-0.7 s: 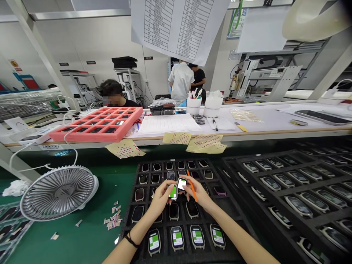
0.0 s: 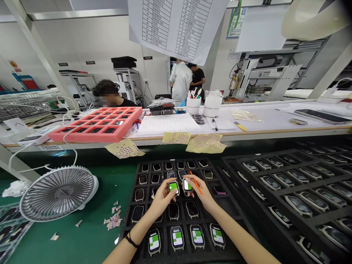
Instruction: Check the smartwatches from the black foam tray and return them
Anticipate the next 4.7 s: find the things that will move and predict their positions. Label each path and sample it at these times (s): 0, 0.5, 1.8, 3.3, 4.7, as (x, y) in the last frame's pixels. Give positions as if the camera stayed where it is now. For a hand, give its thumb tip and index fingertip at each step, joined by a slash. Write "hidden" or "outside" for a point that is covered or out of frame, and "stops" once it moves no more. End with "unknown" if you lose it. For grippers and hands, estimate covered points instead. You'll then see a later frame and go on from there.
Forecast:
silver smartwatch: (174, 188) (173, 188) (174, 186) (176, 191) (176, 198)
silver smartwatch: (188, 185) (187, 185) (187, 183) (183, 189) (181, 196)
orange pen-like tool: (196, 183) (195, 184) (195, 184) (193, 188) (192, 194)
left hand: (179, 190)/(177, 180) (172, 183)/(175, 180) (178, 190)/(176, 177) (180, 198)/(180, 183) (178, 202)/(184, 187)
right hand: (186, 179)/(183, 178) (184, 181)/(182, 179) (185, 180)/(183, 177) (183, 184)/(178, 180) (180, 198)/(175, 186)

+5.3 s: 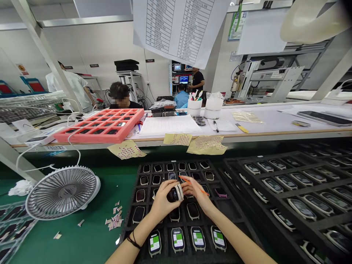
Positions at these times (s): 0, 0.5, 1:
right hand: (190, 179)/(181, 178) (194, 180)/(187, 193) (196, 179)/(189, 192)

